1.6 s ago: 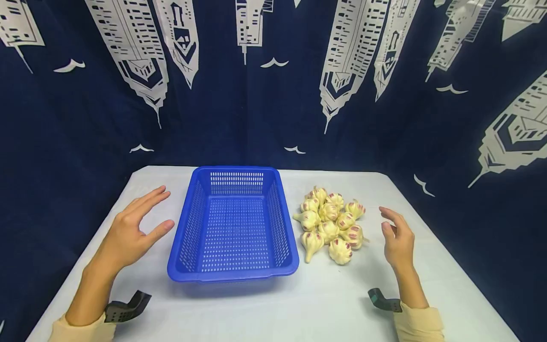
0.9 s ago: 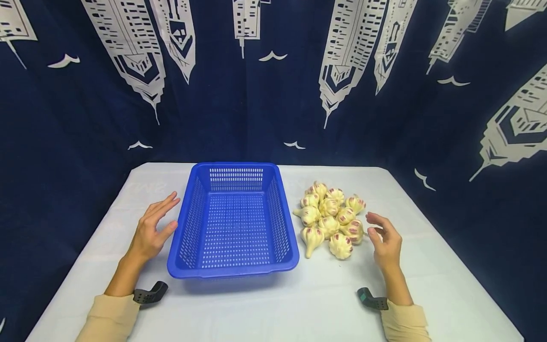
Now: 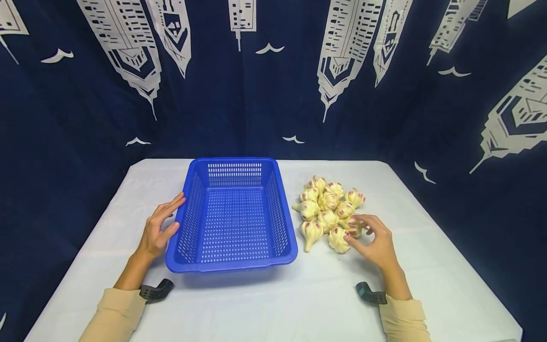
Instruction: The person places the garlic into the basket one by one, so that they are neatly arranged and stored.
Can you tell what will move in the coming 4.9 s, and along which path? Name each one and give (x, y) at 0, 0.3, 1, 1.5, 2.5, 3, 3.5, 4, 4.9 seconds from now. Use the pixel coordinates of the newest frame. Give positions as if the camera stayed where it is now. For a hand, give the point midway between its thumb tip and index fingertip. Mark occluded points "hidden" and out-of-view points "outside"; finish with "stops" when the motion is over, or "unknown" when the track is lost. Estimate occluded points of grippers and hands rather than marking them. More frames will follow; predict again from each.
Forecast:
white garlic bulb with purple streaks: (338, 239) (338, 239) (339, 240) (340, 241) (338, 232) (327, 225) (316, 217) (302, 210) (277, 194)
right hand: (355, 227) (350, 234) (344, 241) (344, 239) (339, 232) (327, 230) (319, 220) (307, 209) (280, 188)

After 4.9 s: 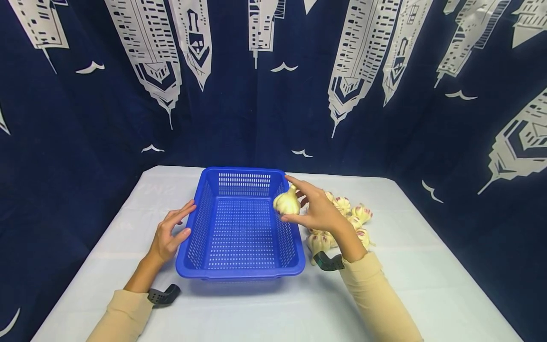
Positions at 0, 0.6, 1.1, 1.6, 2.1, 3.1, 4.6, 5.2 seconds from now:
white garlic bulb with purple streaks: (287, 203) (266, 192) (254, 183) (241, 181) (228, 187) (226, 198) (222, 196) (222, 196)
right hand: (290, 198) (271, 194) (258, 184) (246, 183) (234, 187) (233, 197) (231, 192) (235, 182)

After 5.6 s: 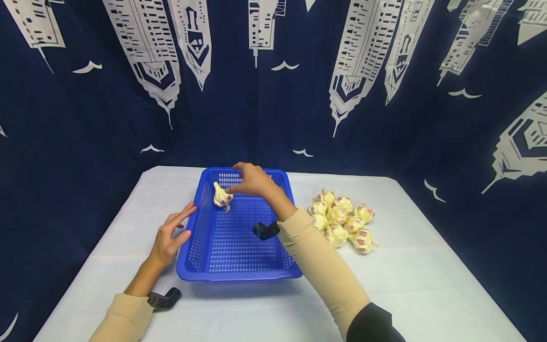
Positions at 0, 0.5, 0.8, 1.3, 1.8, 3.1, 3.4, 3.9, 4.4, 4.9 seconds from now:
right hand: (236, 180) (248, 185) (260, 190) (285, 192) (306, 199) (326, 237) (324, 245) stops

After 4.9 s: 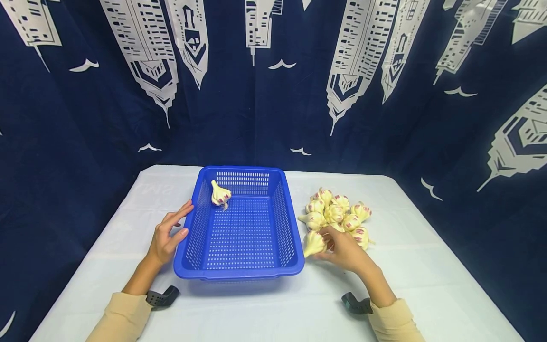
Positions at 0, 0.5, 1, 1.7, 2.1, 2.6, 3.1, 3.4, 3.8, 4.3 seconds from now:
white garlic bulb with purple streaks: (315, 243) (318, 238) (324, 232) (319, 223) (314, 214) (306, 205) (296, 199) (287, 196) (280, 189) (273, 186)
right hand: (323, 245) (324, 237) (331, 230) (327, 219) (325, 208) (314, 196) (300, 195) (294, 193) (286, 184) (278, 185)

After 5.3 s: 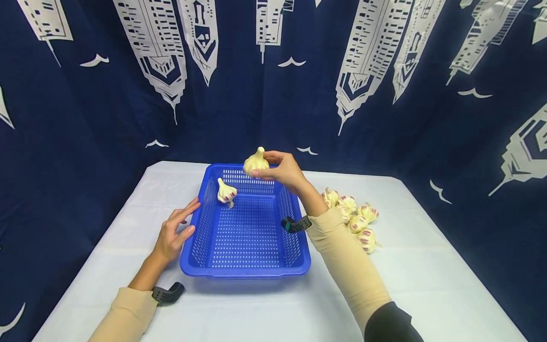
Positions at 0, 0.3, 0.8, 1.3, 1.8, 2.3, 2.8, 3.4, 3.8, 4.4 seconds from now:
white garlic bulb with purple streaks: (256, 164) (253, 164) (248, 168) (245, 179) (246, 189) stops
right hand: (262, 165) (259, 164) (253, 167) (251, 178) (254, 191) (254, 193) (253, 187) (255, 182) (258, 175) (265, 172)

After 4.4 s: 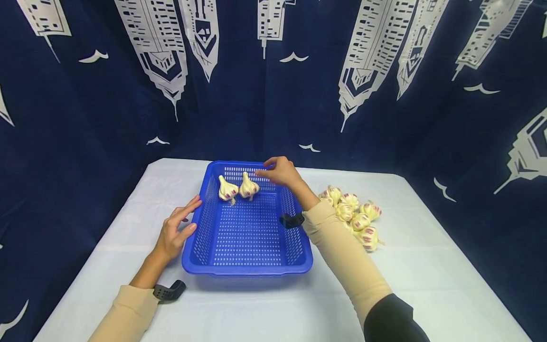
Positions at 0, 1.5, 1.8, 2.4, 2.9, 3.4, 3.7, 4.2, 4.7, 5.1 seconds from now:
right hand: (267, 170) (303, 182) (310, 184) (322, 194) (328, 201) (326, 208) (325, 213) stops

